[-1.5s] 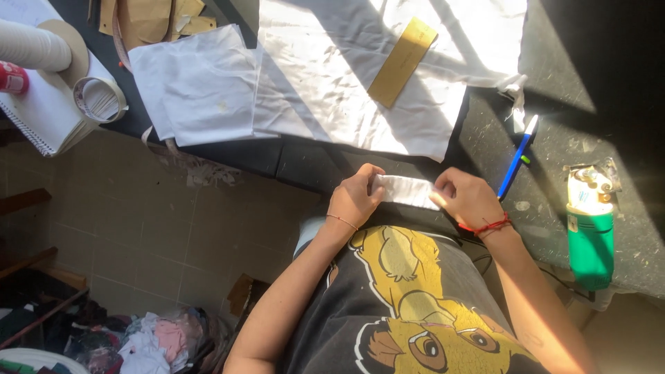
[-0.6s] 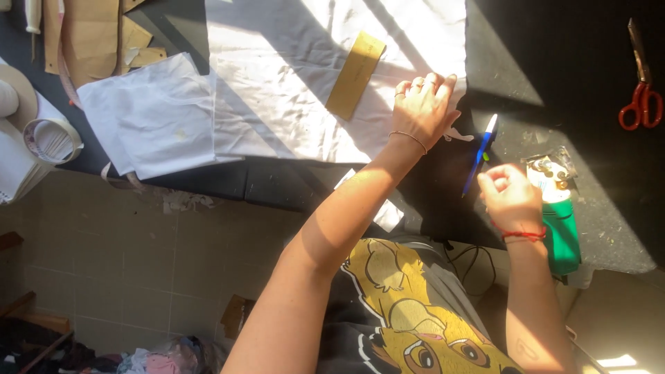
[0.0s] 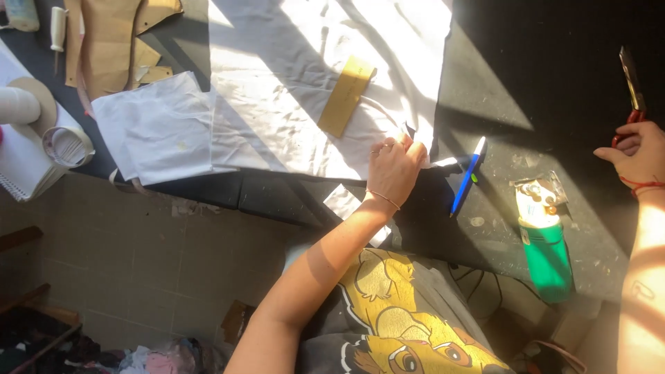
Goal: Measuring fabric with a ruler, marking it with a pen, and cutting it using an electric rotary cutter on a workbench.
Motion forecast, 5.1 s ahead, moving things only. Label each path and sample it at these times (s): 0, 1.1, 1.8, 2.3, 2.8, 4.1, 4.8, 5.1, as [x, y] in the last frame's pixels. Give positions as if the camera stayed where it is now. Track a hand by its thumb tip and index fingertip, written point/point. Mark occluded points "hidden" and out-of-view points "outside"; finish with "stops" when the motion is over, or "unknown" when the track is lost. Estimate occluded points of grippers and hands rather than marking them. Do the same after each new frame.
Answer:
red-handled scissors: [634, 104] hidden [426, 130] [429, 147] [435, 160] [447, 160] stops
large white fabric sheet: [324, 78] [331, 74] [324, 76] [316, 87] [289, 127] stops
thin white fabric scrap: [441, 162] [434, 142] [430, 147] [409, 168] [365, 191] [346, 193] [356, 194] [329, 188]
left hand: [403, 156]/[413, 161] [422, 143]/[427, 140] [419, 152]/[422, 152] [404, 177]/[406, 172] [361, 190]/[362, 191] [353, 264]/[363, 221] [350, 256]/[361, 220] [346, 253]/[349, 211]

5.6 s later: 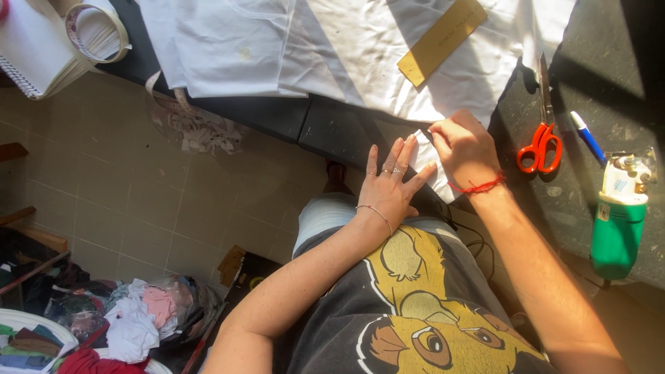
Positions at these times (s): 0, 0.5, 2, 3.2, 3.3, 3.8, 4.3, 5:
small white fabric rectangle: [431, 166] [434, 166] [184, 210] [479, 94] [488, 81] [480, 53] [458, 58] [454, 56]
red-handled scissors: [544, 123] [544, 123] [544, 123] [492, 201] [486, 197] [482, 195] [475, 202] [476, 202]
thin white fabric scrap: [445, 140] [464, 149] hidden hidden hidden hidden hidden hidden
left hand: [417, 210]/[437, 163] [410, 159]/[398, 140] [198, 208]/[211, 176] [469, 135]/[450, 101] [489, 128]/[463, 115] [488, 103]/[472, 72] [472, 102]/[462, 36] [469, 99]/[461, 33]
right hand: [433, 131]/[434, 131] [485, 146]/[489, 141] [408, 164]/[408, 146] [466, 264]/[475, 212] [466, 263]/[469, 216] [463, 260]/[465, 216] [458, 251]/[459, 227] [461, 254]/[460, 228]

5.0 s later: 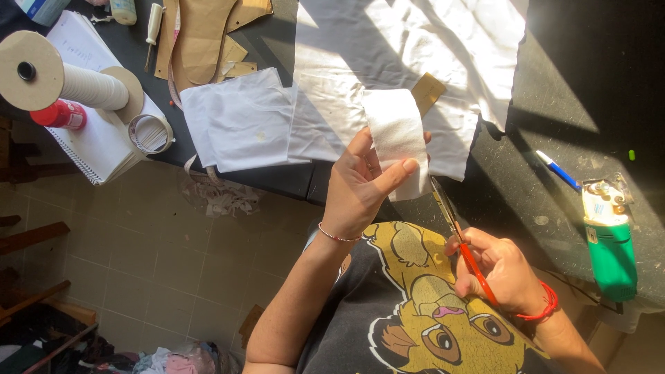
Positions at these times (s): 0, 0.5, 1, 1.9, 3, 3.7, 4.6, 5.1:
small white fabric rectangle: [398, 139] [396, 133] [393, 131] [417, 139] [421, 144] [419, 144] [409, 139] [421, 146]
red-handled scissors: [458, 235] [456, 230] [455, 229] [456, 214] [459, 205] [458, 204] [455, 211] [457, 204]
left hand: [414, 163]/[406, 121] [418, 160]/[403, 123] [417, 160]/[401, 120] [434, 173]/[418, 135] [436, 177]/[413, 126] [431, 183]/[409, 134] [429, 175]/[406, 127] [434, 185]/[414, 140]
right hand: [448, 278]/[448, 258] [450, 283]/[442, 247] [444, 278]/[443, 246] [448, 264]/[441, 230] [443, 263]/[441, 221] [444, 258]/[445, 227] [447, 270]/[437, 220] [445, 261]/[442, 220]

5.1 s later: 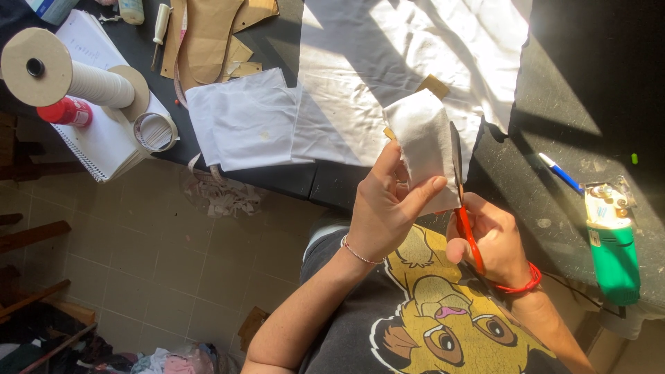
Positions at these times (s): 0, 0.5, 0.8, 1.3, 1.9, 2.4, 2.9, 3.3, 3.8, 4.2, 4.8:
red-handled scissors: [461, 204] [465, 204] [462, 204] [460, 198] [459, 198] [458, 196] [459, 195] [460, 191] stops
left hand: [438, 183]/[419, 138] [438, 183]/[420, 139] [437, 185]/[417, 140] [437, 183]/[418, 138] [432, 179]/[418, 138] [427, 176]/[416, 138] [423, 149]/[418, 117] [417, 149]/[414, 124] [426, 154]/[423, 127] [427, 157]/[423, 128] [424, 156]/[418, 123]
right hand: [449, 260]/[446, 219] [451, 263]/[446, 226] [447, 259]/[449, 222] [438, 251]/[447, 219] [444, 258]/[441, 217] [445, 254]/[449, 222] [448, 251]/[440, 207] [448, 247]/[441, 202] [442, 243]/[440, 191] [437, 239]/[444, 189] [442, 243]/[442, 193]

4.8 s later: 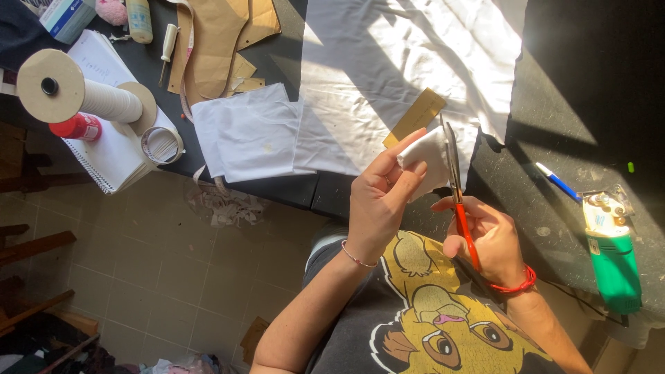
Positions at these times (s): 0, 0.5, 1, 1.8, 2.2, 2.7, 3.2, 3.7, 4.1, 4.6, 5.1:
small white fabric rectangle: [428, 158] [434, 159] [434, 164] [438, 187] [438, 189] [432, 191] [404, 206] [400, 207] [386, 192] [271, 169] [270, 163]
red-handled scissors: [458, 198] [461, 194] [463, 195] [457, 204] [460, 207] [487, 211] [544, 237] [541, 226] [544, 221] stops
yellow cardboard template: [415, 117] [415, 117] [415, 117] [415, 117] [415, 117] [415, 117] [415, 117] [415, 117] [415, 117] [415, 117] [439, 127]
left hand: [420, 169]/[415, 137] [426, 172]/[423, 138] [424, 172]/[423, 142] [449, 173]/[445, 161] [446, 176]/[443, 166] [440, 176]/[439, 170] [407, 199]/[413, 194] [401, 197]/[406, 191] [367, 174]/[369, 170] [265, 171]/[247, 151] [315, 147]/[298, 131]
right hand: [440, 253]/[440, 204] [438, 245]/[445, 196] [435, 243]/[444, 200] [444, 264]/[441, 214] [435, 265]/[444, 224] [462, 247]/[467, 220] [526, 256]/[536, 252] [526, 246]/[535, 244] [399, 215]/[395, 191] [398, 192]/[395, 181] [433, 138]/[424, 132]

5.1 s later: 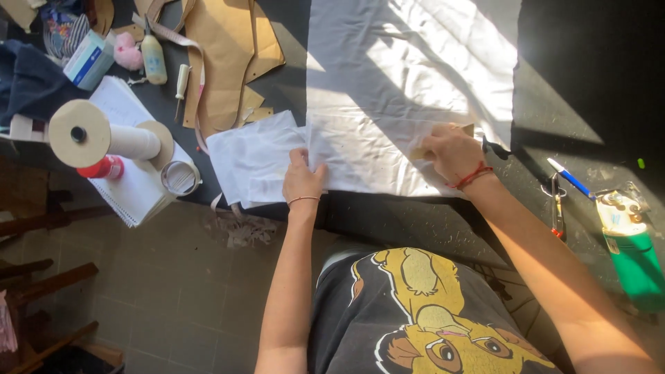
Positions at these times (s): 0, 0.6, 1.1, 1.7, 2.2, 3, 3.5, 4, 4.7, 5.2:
large white fabric sheet: [407, 91] [411, 68] [419, 44] [425, 46] [361, 41] [368, 342] outside outside outside hidden
yellow cardboard template: [442, 142] [564, 115] [564, 115] [564, 115] [564, 115] [564, 115] hidden hidden hidden hidden
left hand: [324, 168]/[306, 155] [325, 159]/[324, 170] [312, 116]/[305, 124] [329, 117]/[310, 127] [279, 85]/[305, 106] outside/[361, 355] outside outside outside outside
right hand: [436, 151]/[427, 146] [455, 188]/[452, 170] [511, 107]/[502, 113] [494, 109]/[484, 127] [343, 112]/[348, 94] [424, 362]/[346, 276] outside outside outside outside

